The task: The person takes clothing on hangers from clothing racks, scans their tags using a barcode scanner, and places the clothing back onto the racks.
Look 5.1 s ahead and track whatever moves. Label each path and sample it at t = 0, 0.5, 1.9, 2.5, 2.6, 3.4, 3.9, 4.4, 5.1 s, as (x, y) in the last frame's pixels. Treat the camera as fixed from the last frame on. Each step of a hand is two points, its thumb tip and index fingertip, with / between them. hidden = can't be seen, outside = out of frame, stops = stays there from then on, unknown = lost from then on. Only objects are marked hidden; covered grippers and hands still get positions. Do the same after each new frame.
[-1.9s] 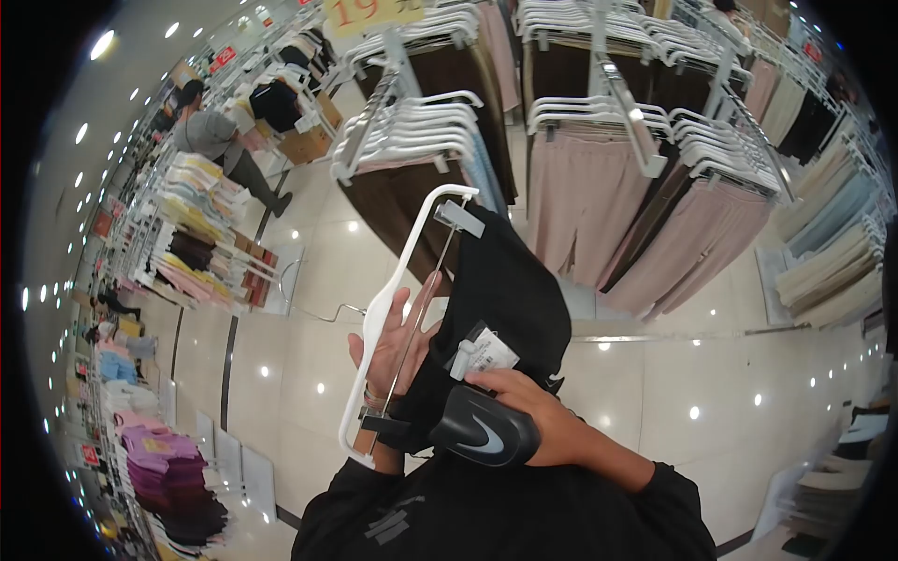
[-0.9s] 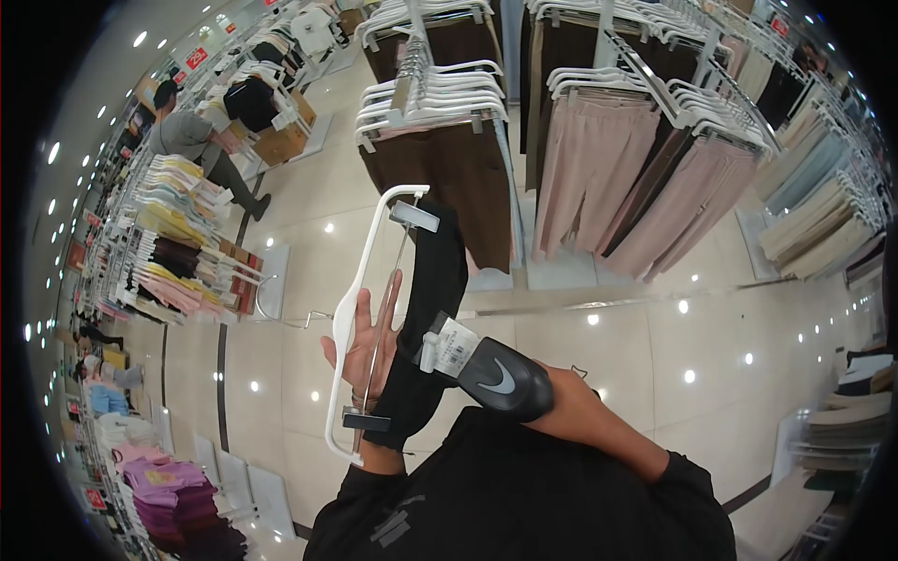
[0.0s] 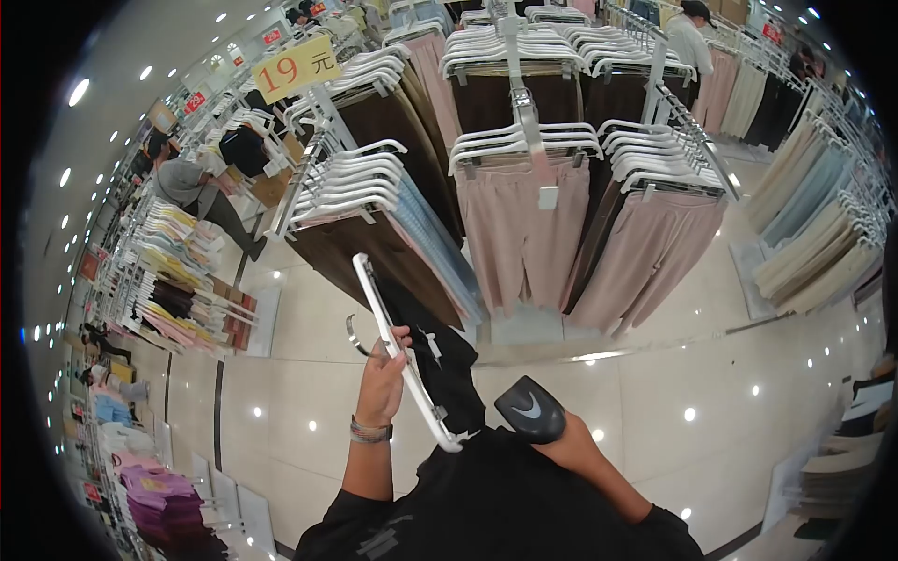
black barcode scanner: (530, 410) (608, 378) (643, 285) (634, 269) (631, 272) (489, 278) (442, 284) (440, 296) (503, 332)
black shorts on white hanger: (435, 362) (503, 325) (533, 226) (528, 235) stops
brown shorts on white hanger: (344, 255) (344, 255) (344, 255) (344, 255) (344, 255) (344, 255) (344, 255) (365, 257) (382, 314)
left hand: (401, 356)/(400, 331) (502, 293)/(503, 286) (519, 161)/(515, 159) (483, 224)/(486, 221) (464, 244)/(467, 241) (324, 237)/(328, 235) (322, 213)/(327, 211) (321, 217)/(323, 215) (344, 276)/(341, 261)
right hand: (529, 441)/(534, 405) (594, 406)/(603, 393) (632, 309)/(637, 298) (634, 297)/(634, 284) (629, 299)/(629, 285) (484, 302)/(492, 281) (433, 309)/(446, 285) (430, 321)/(444, 298) (491, 360)/(505, 337)

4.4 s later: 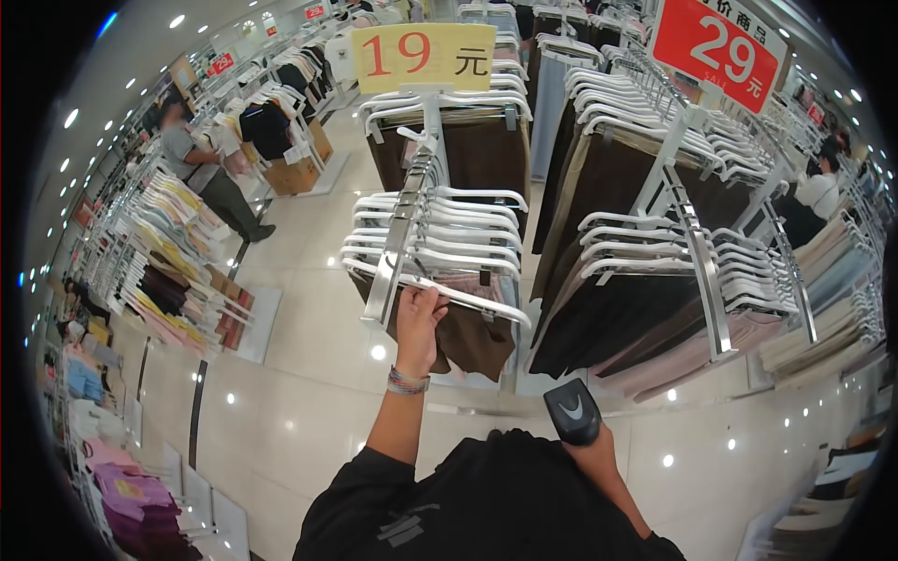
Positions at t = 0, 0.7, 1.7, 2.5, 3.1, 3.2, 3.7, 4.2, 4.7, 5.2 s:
black barcode scanner: (572, 411) (627, 449) (629, 540) (606, 527) (603, 458) (608, 447) (649, 433) (694, 415) (725, 376) (725, 374)
brown shorts on white hanger: (463, 337) (492, 417) (554, 502) (541, 489) (531, 407) (533, 393) (559, 395) (612, 381) (647, 329) (633, 320)
left hand: (431, 290)/(427, 283) (485, 397)/(476, 372) outside/(547, 513) (494, 525)/(555, 490) (524, 421)/(552, 393) (529, 404)/(551, 379) (594, 371)/(596, 365) (664, 357)/(661, 356) (687, 285)/(683, 284) (665, 268)/(660, 264)
right hand: (561, 439)/(574, 413) (614, 476)/(626, 453) (632, 557)/(635, 534) (612, 546)/(615, 522) (604, 484)/(610, 458) (605, 475)/(614, 449) (631, 457)/(646, 438) (680, 433)/(689, 424) (716, 400)/(719, 387) (717, 396)/(720, 385)

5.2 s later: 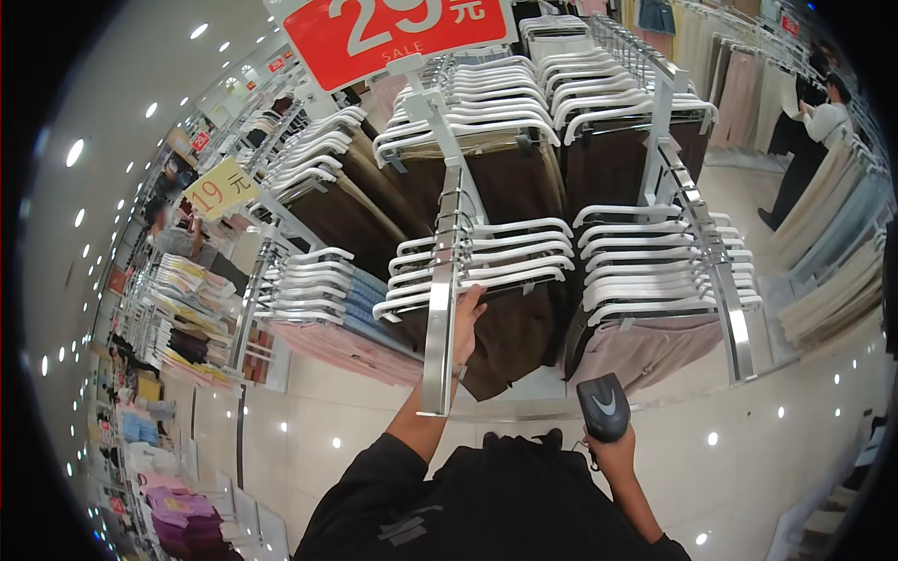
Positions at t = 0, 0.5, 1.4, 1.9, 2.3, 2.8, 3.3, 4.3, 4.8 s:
black barcode scanner: (603, 407) (575, 409) (377, 420) (388, 437) (400, 444) (462, 481) (404, 511) (293, 520) (293, 524)
pink shorts on white hanger: (344, 351) (344, 351) (344, 351) (344, 351) (340, 369) (366, 429) (355, 454) (308, 471) (308, 469)
left hand: (472, 288)/(473, 282) (462, 311)/(478, 301) (279, 335)/(286, 323) (282, 322)/(287, 315) (275, 351)/(275, 341) (297, 432)/(294, 413) (249, 468)/(272, 446) (217, 484)/(230, 475) (223, 487)/(236, 477)
right hand: (583, 437)/(594, 421) (557, 433)/(567, 425) (369, 442)/(381, 421) (377, 460)/(388, 443) (390, 468)/(402, 449) (449, 506)/(463, 485) (401, 533)/(405, 503) (296, 544)/(300, 528) (295, 542)/(297, 526)

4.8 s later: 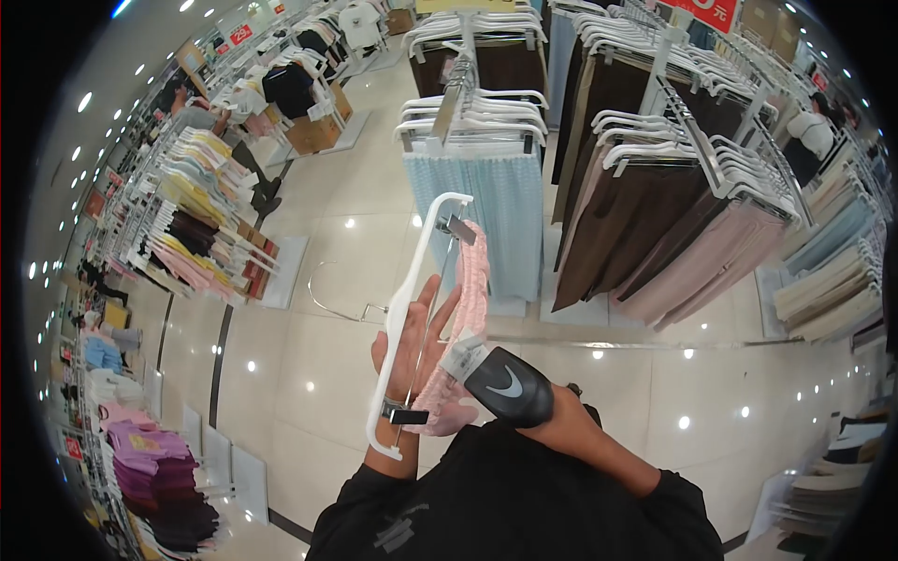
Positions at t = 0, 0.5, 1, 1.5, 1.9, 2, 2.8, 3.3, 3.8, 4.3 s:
black barcode scanner: (509, 387) (631, 333) (726, 289) (740, 292) (743, 289) (743, 290) (723, 289) (662, 265) (574, 258) (594, 281)
pink shorts on white hanger: (460, 330) (533, 302) (617, 286) (660, 249) (653, 237) (651, 240) (626, 229) stops
left hand: (376, 335)/(423, 305) (538, 256)/(556, 252) (657, 239)/(656, 240) (694, 192)/(694, 201) (675, 178)/(674, 173) (672, 179)/(672, 175) (640, 173)/(643, 176) (482, 201)/(488, 201) (448, 146)/(454, 143) (468, 129)/(471, 126)
right hand: (512, 421)/(514, 389) (624, 364)/(627, 341) (712, 304)/(714, 303) (726, 300)/(728, 304) (730, 298)/(731, 300) (730, 300)/(731, 301) (711, 301)/(712, 303) (647, 283)/(652, 282) (560, 283)/(571, 268) (572, 302)/(588, 292)

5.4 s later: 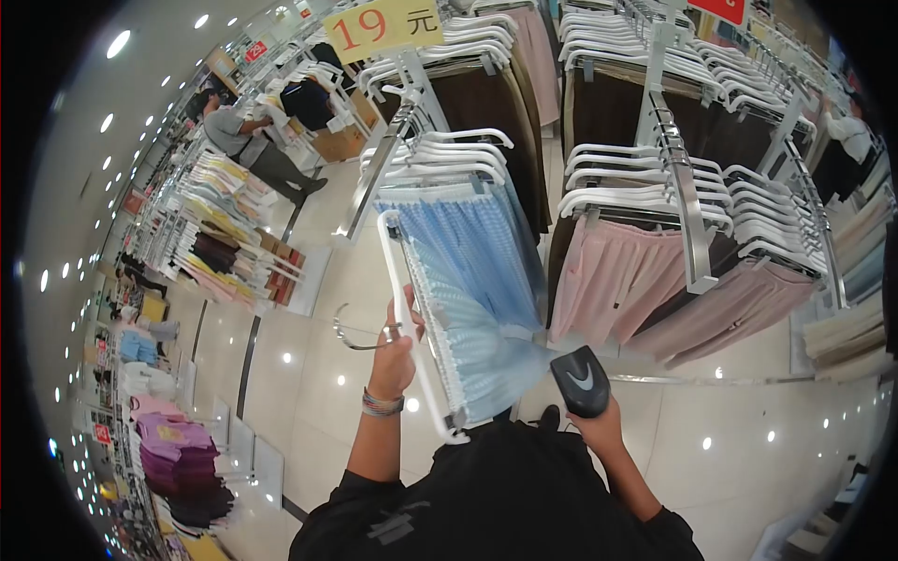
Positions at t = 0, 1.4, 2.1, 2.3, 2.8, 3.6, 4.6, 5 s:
black barcode scanner: (581, 380) (358, 478) (388, 464) (431, 454) (600, 415) (678, 430) (667, 418) (621, 379)
pale aqua shorts on white hanger: (474, 348) (369, 429) (387, 413) (412, 391) (503, 357) (646, 311) (623, 293) (623, 293)
left hand: (413, 335)/(417, 298) (253, 437)/(283, 428) (284, 428)/(335, 400) (333, 412)/(355, 401) (510, 353)/(514, 342) (686, 249)/(692, 250) (615, 237)/(626, 247) (451, 255)/(463, 257)
right hand: (566, 412)/(578, 387) (359, 500)/(361, 476) (391, 490)/(400, 469) (430, 480)/(441, 456) (583, 443)/(601, 416) (650, 438)/(661, 438) (641, 430)/(650, 429) (600, 398)/(612, 391)

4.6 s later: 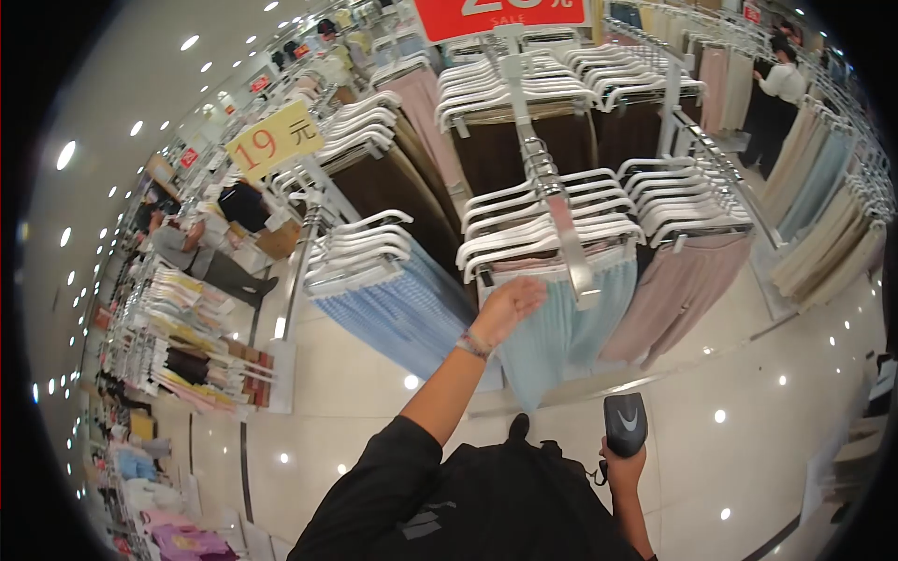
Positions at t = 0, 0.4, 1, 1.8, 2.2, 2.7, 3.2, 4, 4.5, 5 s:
black barcode scanner: (626, 422) (566, 401) (436, 397) (449, 423) (486, 442) (536, 501) (467, 548) (375, 524) (393, 518) (480, 499)
blue striped shorts on white hanger: (386, 320) (386, 320) (386, 320) (394, 331) (399, 364) (420, 409) (436, 451) (399, 455) (432, 428) (481, 393)
left hand: (516, 277)/(532, 280) (382, 333)/(395, 331) (318, 292)/(330, 281) (316, 313)/(327, 287) (355, 376)/(359, 343) (347, 465)/(358, 420) (291, 511)/(339, 471) (254, 473)/(308, 455) (321, 474)/(353, 435) (452, 445)/(454, 399)
right hand: (602, 441)/(612, 437) (551, 425)/(561, 414) (418, 420)/(433, 405) (427, 436)/(440, 432) (459, 456)/(471, 451) (513, 517)/(526, 510) outside/(474, 537) (377, 544)/(385, 528) (378, 537)/(395, 513) (463, 524)/(481, 492)

